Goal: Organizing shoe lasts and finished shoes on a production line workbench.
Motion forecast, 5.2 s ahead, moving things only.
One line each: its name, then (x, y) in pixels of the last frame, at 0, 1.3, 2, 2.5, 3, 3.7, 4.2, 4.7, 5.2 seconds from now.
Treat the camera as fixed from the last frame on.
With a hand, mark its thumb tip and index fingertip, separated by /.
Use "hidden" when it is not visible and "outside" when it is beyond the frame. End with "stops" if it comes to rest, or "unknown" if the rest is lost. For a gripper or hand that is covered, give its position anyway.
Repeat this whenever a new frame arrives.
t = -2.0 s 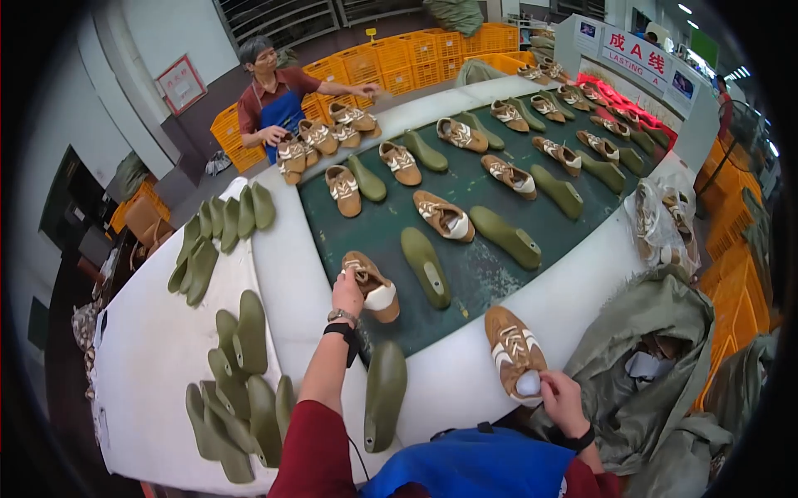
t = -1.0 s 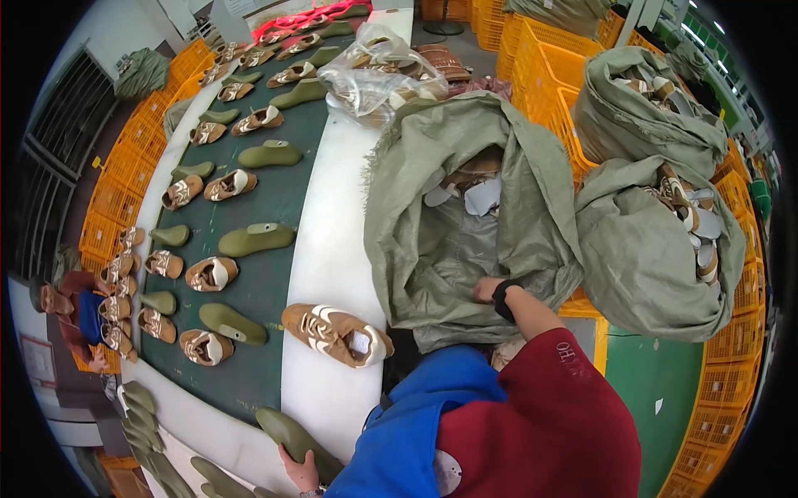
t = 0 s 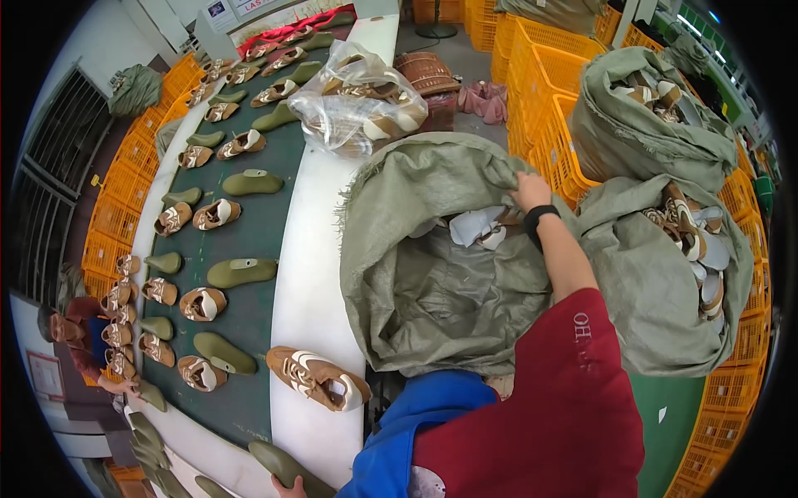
green woven sack: (449, 255) (456, 267) (449, 253) (440, 291) stops
brown and white sneaker: hidden hidden hidden hidden (467, 269) (461, 260) (461, 246) (441, 292) (435, 296)
right hand: (509, 195)/(519, 175) (529, 162)/(536, 122) (392, 214)/(394, 197) (452, 279)/(446, 270) (445, 317)/(446, 319) (460, 286)/(460, 261) (486, 243)/(486, 247) (467, 295)/(461, 277) (450, 297)/(450, 297)

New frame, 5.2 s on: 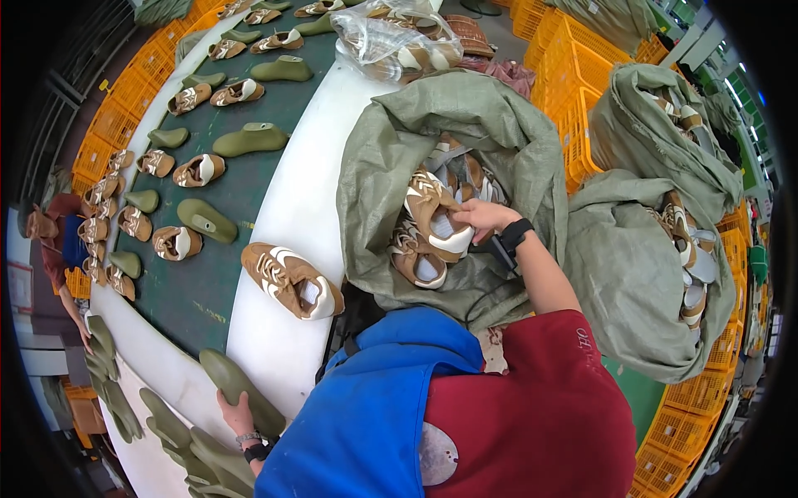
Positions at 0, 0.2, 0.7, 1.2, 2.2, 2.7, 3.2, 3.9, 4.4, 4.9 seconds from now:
brown and white sneaker: (438, 215) (412, 218) (389, 263) stops
brown and white sneaker: hidden hidden (442, 214) (451, 205) (440, 203) (355, 182) (287, 314) stops
brown and white sneaker: hidden hidden (467, 213) (452, 234) (452, 234) (452, 234) (452, 234) (453, 227) (441, 245) (441, 245)
brown and white sneaker: hidden hidden (485, 198) (485, 198) (485, 198) (485, 198) (485, 198) (485, 198) (473, 205) (424, 172)
right hand: (454, 217)/(451, 220) (438, 230)/(427, 209) (451, 234)/(452, 230) (458, 212)/(467, 205) (452, 204)/(462, 183) (389, 186)/(385, 152) (342, 246)/(332, 238) (450, 247)/(466, 240) (478, 227)/(491, 217) (420, 231)/(430, 234)

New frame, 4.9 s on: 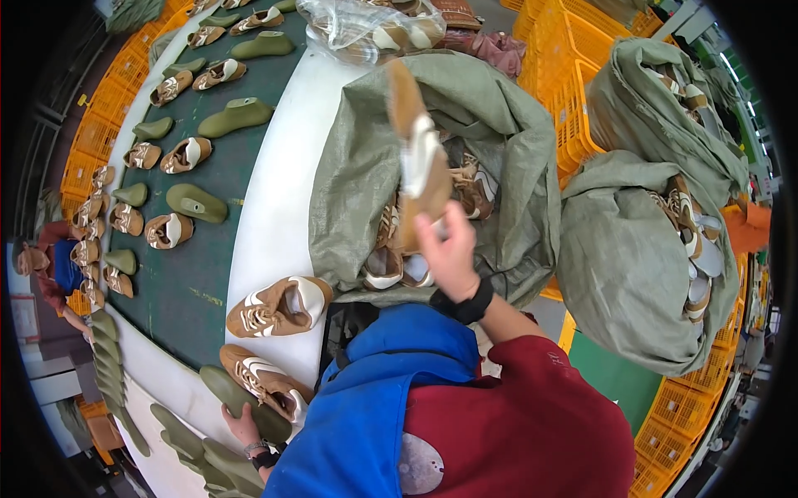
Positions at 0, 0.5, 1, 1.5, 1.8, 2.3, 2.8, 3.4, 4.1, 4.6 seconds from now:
brown and white sneaker: (419, 156) (280, 251) stops
brown and white sneaker: (474, 187) (474, 187) (480, 194) (442, 152) (264, 133) (289, 188) stops
brown and white sneaker: (412, 190) (412, 190) (412, 190) (412, 190) (412, 190) (412, 190) (474, 179) (299, 299) (244, 316) (278, 265)
left hand: (245, 405)/(223, 402) (247, 407)/(225, 404) (247, 411)/(226, 407) (249, 408)/(227, 405) (249, 405)/(227, 403) (248, 407)/(225, 404) (246, 404)/(221, 399) (302, 340)/(264, 302) (237, 357)/(204, 334) (280, 310)/(249, 276)
right hand: (417, 219)/(428, 221) (330, 222)/(323, 212) (477, 232)/(479, 224) (478, 197)/(475, 185) (327, 197)/(323, 194) (423, 159)/(426, 152) (503, 186)/(499, 181) (349, 304)/(347, 235) (314, 307)/(287, 257) (310, 286)/(281, 252)

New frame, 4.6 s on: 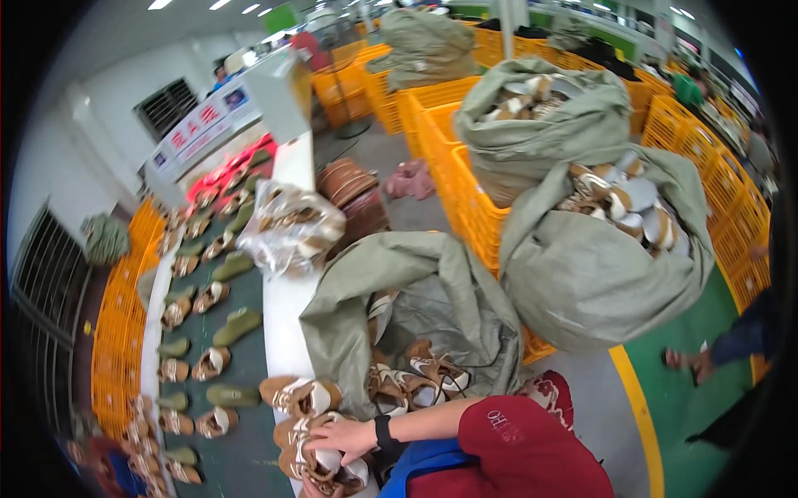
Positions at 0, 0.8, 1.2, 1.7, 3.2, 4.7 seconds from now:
left hand: (340, 485)/(303, 471) (327, 492)/(298, 473) (327, 480)/(299, 461) (346, 464)/(306, 445) (356, 466)/(312, 448) (349, 463)/(304, 447)
right hand: (345, 459)/(310, 445) (439, 394)/(422, 382) (431, 397)/(420, 384) (441, 400)/(421, 382) (447, 396)/(430, 377) (443, 394)/(427, 377)

